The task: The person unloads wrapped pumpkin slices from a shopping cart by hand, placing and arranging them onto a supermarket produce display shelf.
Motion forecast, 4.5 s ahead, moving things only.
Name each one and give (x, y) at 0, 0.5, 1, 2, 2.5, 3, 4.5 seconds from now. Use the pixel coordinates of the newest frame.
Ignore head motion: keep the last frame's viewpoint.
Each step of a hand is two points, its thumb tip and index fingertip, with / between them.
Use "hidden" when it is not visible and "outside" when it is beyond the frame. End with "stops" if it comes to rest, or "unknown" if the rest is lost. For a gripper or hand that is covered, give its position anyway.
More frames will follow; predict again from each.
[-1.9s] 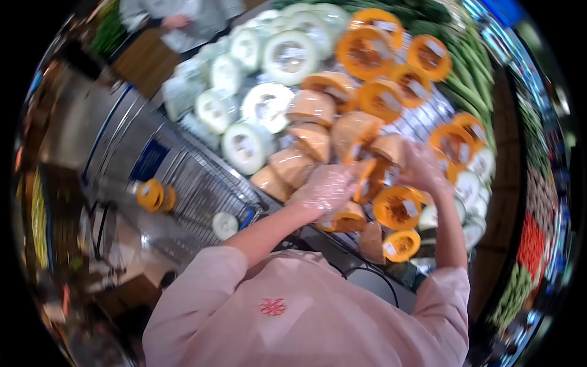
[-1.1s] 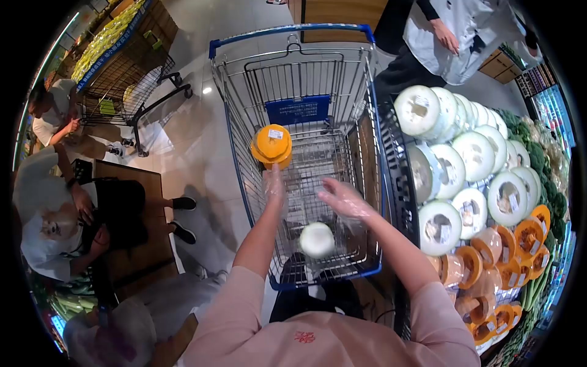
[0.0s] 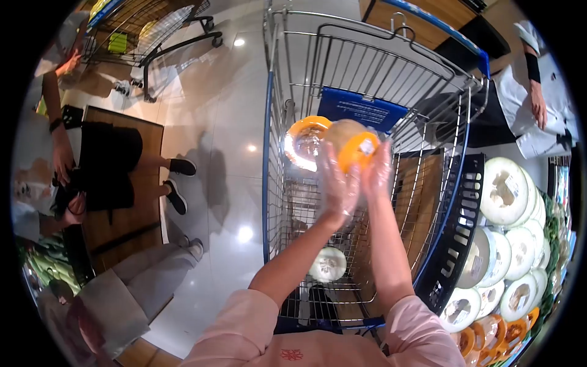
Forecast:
wrapped solid-faced pumpkin chunk: (352, 147) (313, 136) (319, 132) (395, 188) hidden outside outside
large wrapped pumpkin ring: (307, 143) (307, 143) (312, 152) (441, 172) hidden hidden outside
left hand: (355, 165)/(328, 142) (314, 141)/(290, 135) (309, 102)/(305, 109) (421, 153)/(428, 155) unknown
right hand: (389, 141)/(370, 130) (320, 125)/(329, 131) (347, 143)/(325, 146) (461, 197)/(441, 173) unknown

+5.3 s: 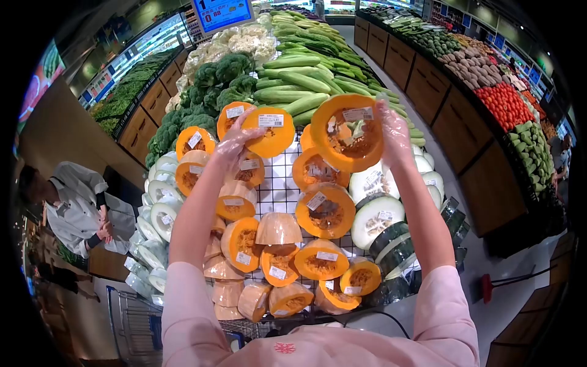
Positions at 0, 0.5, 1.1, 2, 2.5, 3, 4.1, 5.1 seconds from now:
wrapped solid-faced pumpkin chunk: (268, 131) (267, 118) (282, 123) (279, 134) (272, 138) stops
large wrapped pumpkin ring: (349, 132) (289, 138) (272, 166) (275, 171) (286, 161) (279, 162) hidden (277, 159)
thick wrapped pumpkin slice: (183, 352) (183, 352) (183, 352) (183, 352) (183, 352) (183, 352) (180, 353) (141, 344)
left hand: (262, 128)/(255, 113) (279, 137)/(287, 105) (276, 139)/(287, 105) (281, 147)/(268, 115) (279, 172)/(266, 148) (264, 186)/(242, 161) (176, 353)/(176, 358) (142, 356)/(142, 340)
right hand: (381, 99)/(369, 111) (296, 117)/(305, 112) (269, 179)/(266, 153) (289, 156)/(285, 143) (294, 160)/(288, 140) (275, 185)/(266, 158) (165, 350)/(163, 343) (126, 338)/(131, 327)

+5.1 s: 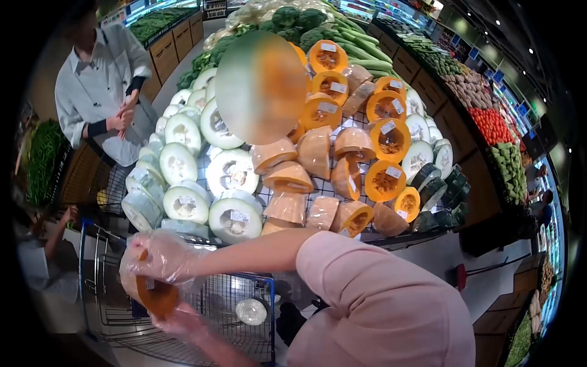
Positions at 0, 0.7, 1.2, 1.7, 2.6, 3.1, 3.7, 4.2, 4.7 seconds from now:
thick wrapped pumpkin slice: (153, 286) (398, 96) (386, 109) (369, 104) (362, 110) (366, 109) (361, 108) (356, 112) (362, 113)
left hand: (143, 314)/(140, 288) (393, 103)/(363, 89) (392, 123)/(364, 105) (371, 115)/(345, 103) (353, 138)/(332, 117) (357, 131)/(348, 125) (353, 130)/(347, 131) (360, 136)/(334, 127) (236, 266)/(221, 261)
right hand: (132, 270)/(140, 251) (408, 94)/(403, 88) (396, 103)/(388, 97) (384, 95)/(378, 96) (381, 111)/(374, 87) (381, 113)/(369, 89) (373, 117)/(367, 92) (370, 116)/(360, 91) (332, 144)/(317, 109)

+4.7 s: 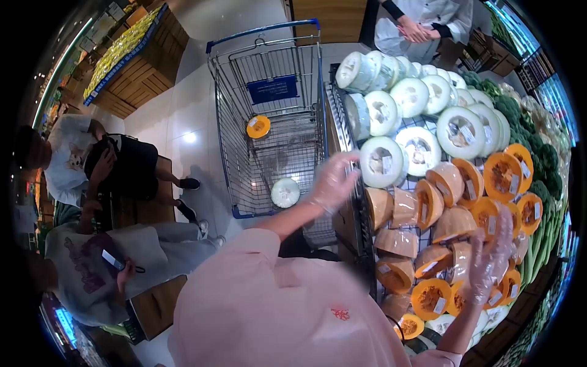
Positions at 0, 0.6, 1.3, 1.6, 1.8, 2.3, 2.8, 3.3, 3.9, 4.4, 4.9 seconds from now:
wrapped tapered pumpkin chunk with seeds: (259, 127) (257, 125) (260, 127) (261, 122) (270, 112) (352, 200) (377, 342) outside outside (397, 364) (401, 361)
left hand: (355, 171)/(356, 157) (253, 127)/(246, 127) (258, 119)/(251, 126) (259, 114)/(259, 119) (266, 110)/(256, 103) (343, 200)/(349, 170) (392, 364)/(411, 344) (418, 341)/(437, 341) (408, 346)/(414, 325) (410, 352)/(410, 334) (424, 329)/(436, 316)
right hand: (478, 233)/(501, 211) (264, 126)/(270, 128) (268, 118)/(264, 122) (269, 110)/(265, 112) (287, 100)/(282, 102) (390, 222)/(381, 197) (387, 360)/(392, 340) outside outside outside outside/(409, 365)

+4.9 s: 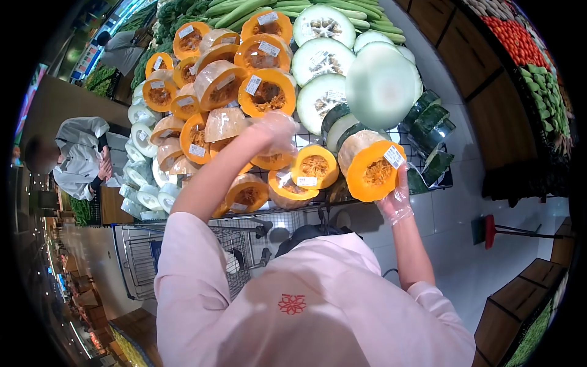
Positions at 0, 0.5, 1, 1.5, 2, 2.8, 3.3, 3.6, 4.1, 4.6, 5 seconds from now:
wrapped tapered pumpkin chunk with seeds: (372, 166) (347, 152) (342, 152) (299, 112) (264, 119) (254, 132) (257, 128) (248, 132) (258, 136) stops
wrapped oval pumpkin slice: (271, 153) (265, 151) (264, 153) (270, 154) (268, 156) (262, 153) (259, 161) stops
left hand: (296, 156)/(288, 136) (282, 153)/(273, 127) (275, 162)/(273, 126) (261, 171)/(265, 146) (254, 174)/(262, 152) (251, 173)/(238, 157) (229, 203)/(215, 191) (226, 252)/(217, 244) (239, 297)/(244, 291) (238, 326)/(252, 329) (254, 359)/(265, 361)
right hand: (404, 165)/(380, 153) (380, 148)/(357, 139) (377, 146)/(356, 139) (309, 113)/(317, 94) (253, 136)/(268, 107) (262, 155)/(241, 112) (261, 148)/(234, 123) (246, 158)/(222, 129) (260, 238)/(261, 237) (271, 253)/(283, 256) (246, 289)/(258, 293)

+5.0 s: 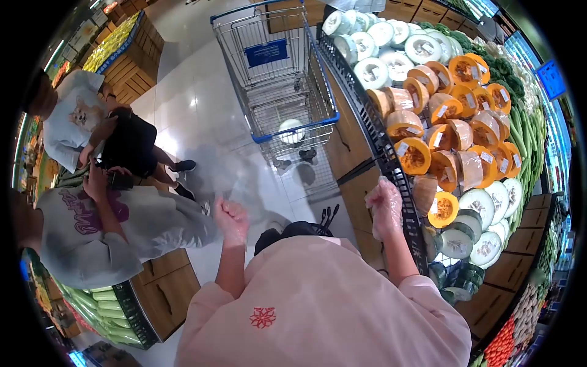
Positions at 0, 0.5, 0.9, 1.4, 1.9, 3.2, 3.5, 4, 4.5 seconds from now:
left hand: (218, 195)/(224, 211) (178, 194)/(184, 206) (192, 178)/(196, 193) (243, 151)/(254, 152) (264, 129)/(278, 131) (175, 37)/(183, 39) (179, 19)/(186, 22) (212, 2)/(211, 5) outside/(236, 0)
right hand: (382, 181)/(379, 194) (318, 161)/(316, 174) (336, 145)/(333, 158) (363, 138)/(356, 143) (357, 131)/(348, 134) (233, 34)/(233, 39) (228, 10)/(228, 14) (227, 5)/(224, 9) (229, 2)/(228, 5)

